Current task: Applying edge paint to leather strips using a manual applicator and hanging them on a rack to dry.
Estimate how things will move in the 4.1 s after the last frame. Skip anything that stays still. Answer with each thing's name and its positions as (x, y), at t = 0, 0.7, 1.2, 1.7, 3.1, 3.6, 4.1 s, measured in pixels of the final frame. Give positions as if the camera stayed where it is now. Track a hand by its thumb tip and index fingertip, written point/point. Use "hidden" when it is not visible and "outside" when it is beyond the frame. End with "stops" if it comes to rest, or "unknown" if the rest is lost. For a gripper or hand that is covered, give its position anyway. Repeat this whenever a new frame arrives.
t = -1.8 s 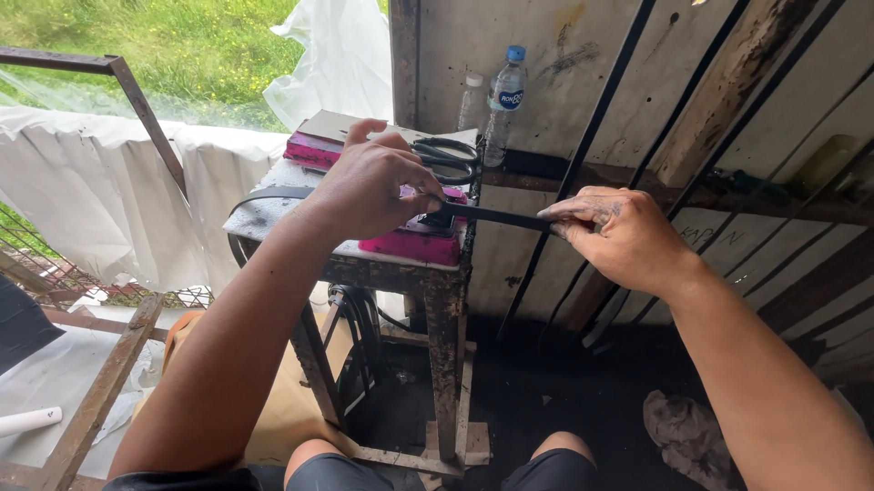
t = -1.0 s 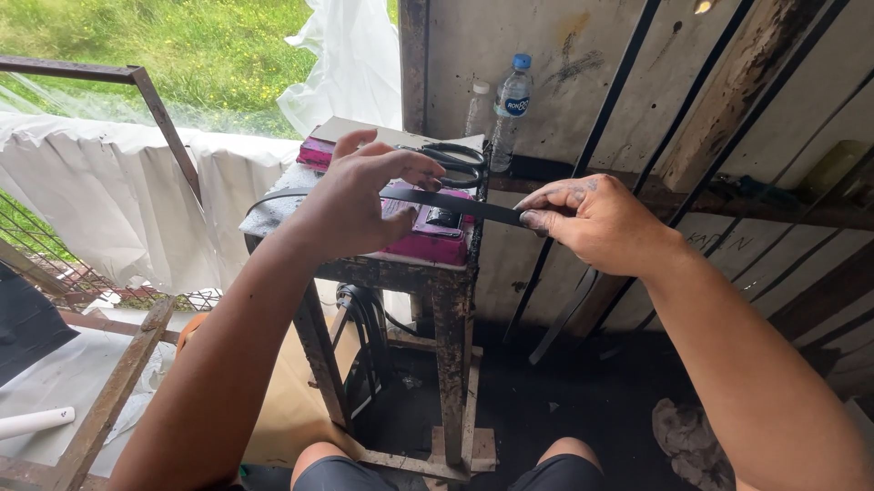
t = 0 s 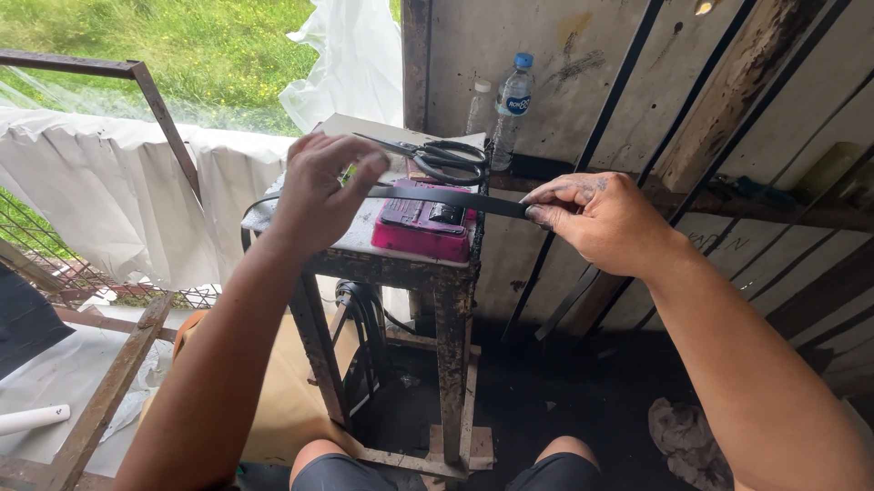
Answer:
black leather strip: (451, 198) (429, 196) (445, 203) (497, 213) (442, 201) (416, 195) (457, 204)
left hand: (380, 156)/(388, 169) (370, 185)/(370, 174) (387, 192)/(384, 183) (441, 204)/(439, 194) (385, 197)/(379, 181) (353, 183)/(353, 176) (398, 195)/(396, 183)
right hand: (533, 205)/(527, 206) (504, 208)/(493, 202) (522, 214)/(511, 208) (574, 225)/(562, 214) (517, 205)/(501, 204) (484, 202)/(482, 203) (531, 209)/(523, 208)

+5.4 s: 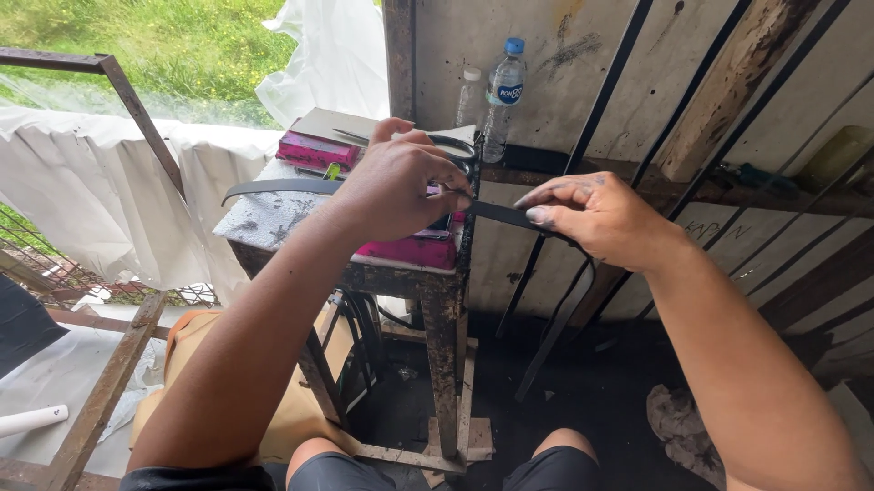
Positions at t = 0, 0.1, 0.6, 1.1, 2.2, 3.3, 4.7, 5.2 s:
black leather strip: (500, 213) (495, 213) (439, 198) (409, 194) (505, 209) (456, 206) (498, 208) (519, 212)
left hand: (468, 202)/(463, 191) (472, 205)/(468, 193) (378, 195)/(374, 182) (345, 182)/(345, 175) (441, 200)/(435, 187) (387, 202)/(383, 183) (429, 201)/(425, 186) (448, 194)/(443, 182)
right hand: (536, 215)/(519, 211) (523, 213)/(506, 209) (505, 203)/(490, 200) (474, 198)/(463, 196) (567, 217)/(553, 210) (520, 212)/(501, 207) (559, 213)/(544, 206) (575, 216)/(557, 211)

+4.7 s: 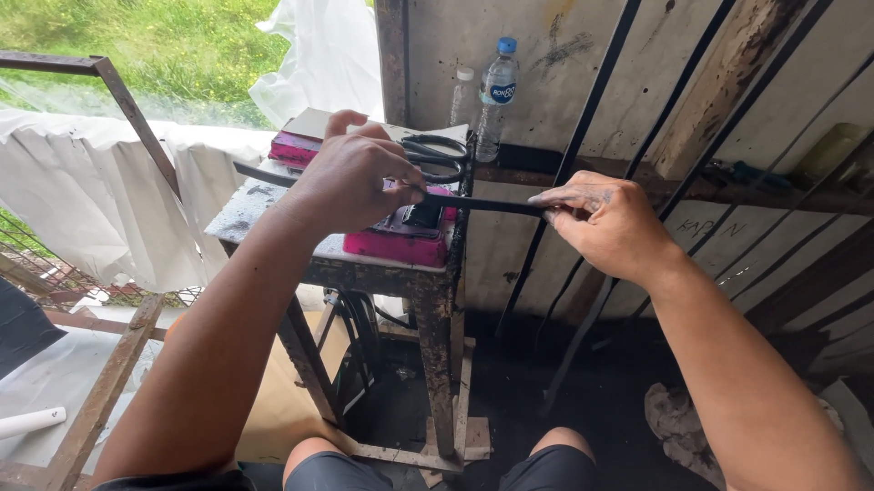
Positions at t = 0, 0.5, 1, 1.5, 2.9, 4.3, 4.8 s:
black leather strip: (492, 206) (513, 210) (499, 198) (449, 195) (483, 201) (490, 207) (439, 197)
left hand: (423, 200)/(419, 185) (442, 192)/(437, 181) (468, 192)/(461, 179) (381, 193)/(377, 176) (399, 193)/(397, 181) (446, 201)/(439, 183) (370, 187)/(370, 175)
right hand: (552, 211)/(538, 205) (569, 214)/(551, 209) (532, 202)/(518, 204) (509, 199)/(490, 195) (548, 208)/(534, 200) (529, 207)/(509, 207) (499, 197)/(481, 195)

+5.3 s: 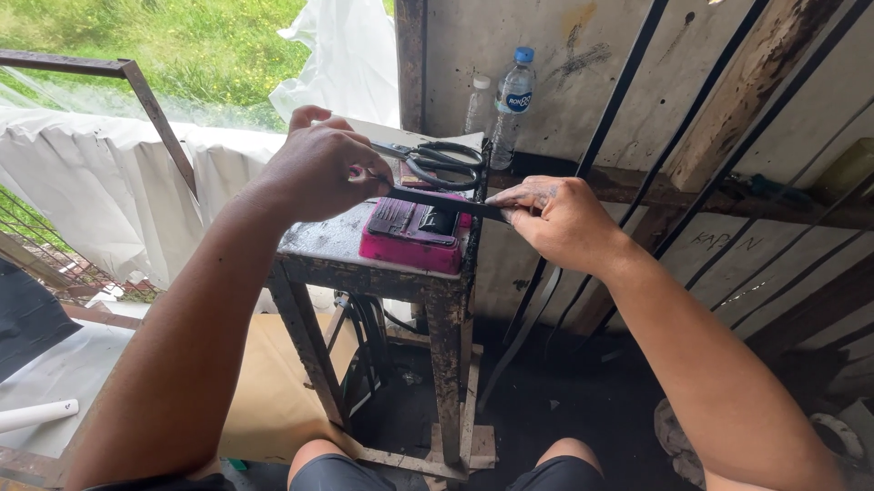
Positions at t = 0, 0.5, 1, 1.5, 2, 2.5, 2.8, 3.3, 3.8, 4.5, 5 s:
black leather strip: (453, 203) (506, 214) (515, 217) (537, 219) (566, 227) (580, 228) (583, 237) (609, 287) (627, 315) outside outside
left hand: (390, 192)/(385, 181) (440, 201)/(439, 192) (440, 204)/(441, 191) (466, 206)/(466, 193) (486, 208)/(492, 206) (491, 217)/(499, 210) (489, 226)/(497, 218) (501, 262)/(504, 260) (550, 250)/(547, 252) outside outside
right hand: (510, 208)/(496, 206) (563, 216)/(547, 213) (576, 219)/(559, 214) (604, 216)/(584, 214) (631, 231)/(607, 226) (646, 237)/(625, 228) (647, 245)/(626, 238) (649, 287)/(626, 280) (655, 326)/(643, 317) outside outside

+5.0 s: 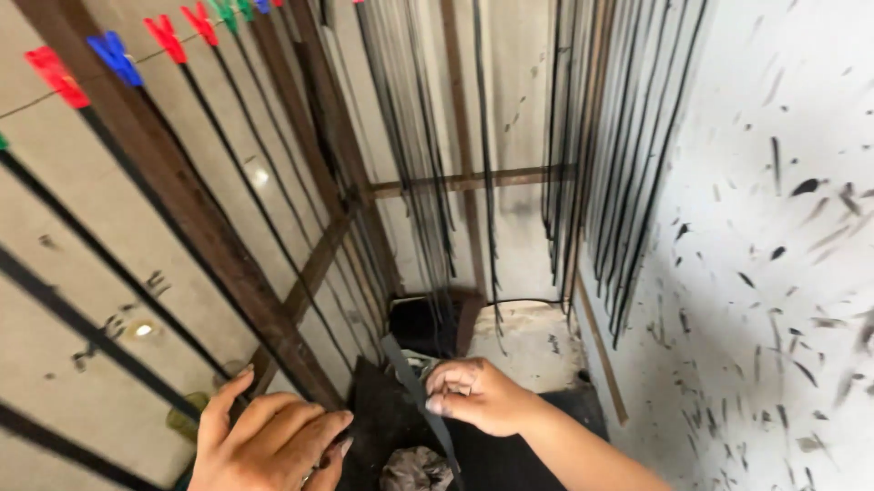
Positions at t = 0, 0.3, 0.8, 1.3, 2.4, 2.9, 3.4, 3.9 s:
black leather strip: (437, 423) (488, 349) (552, 246) (605, 171) (639, 101) (653, 100) (652, 97) (640, 93)
left hand: (336, 438)/(347, 429) (385, 368)/(393, 354) (447, 252)/(464, 218) (565, 53)/(580, 10) outside outside outside outside
right hand: (431, 404)/(431, 398) (486, 308)/(485, 304) (581, 184)/(574, 184) (637, 109)/(633, 107) (667, 29)/(666, 6) (680, 13)/outside (679, 4)/outside (662, 11)/outside

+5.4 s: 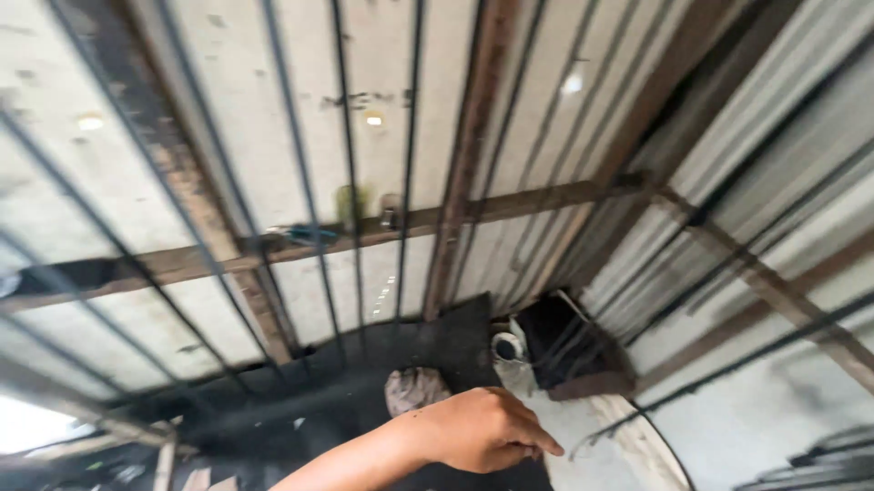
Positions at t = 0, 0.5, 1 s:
left hand: (528, 448)/(563, 455) outside outside

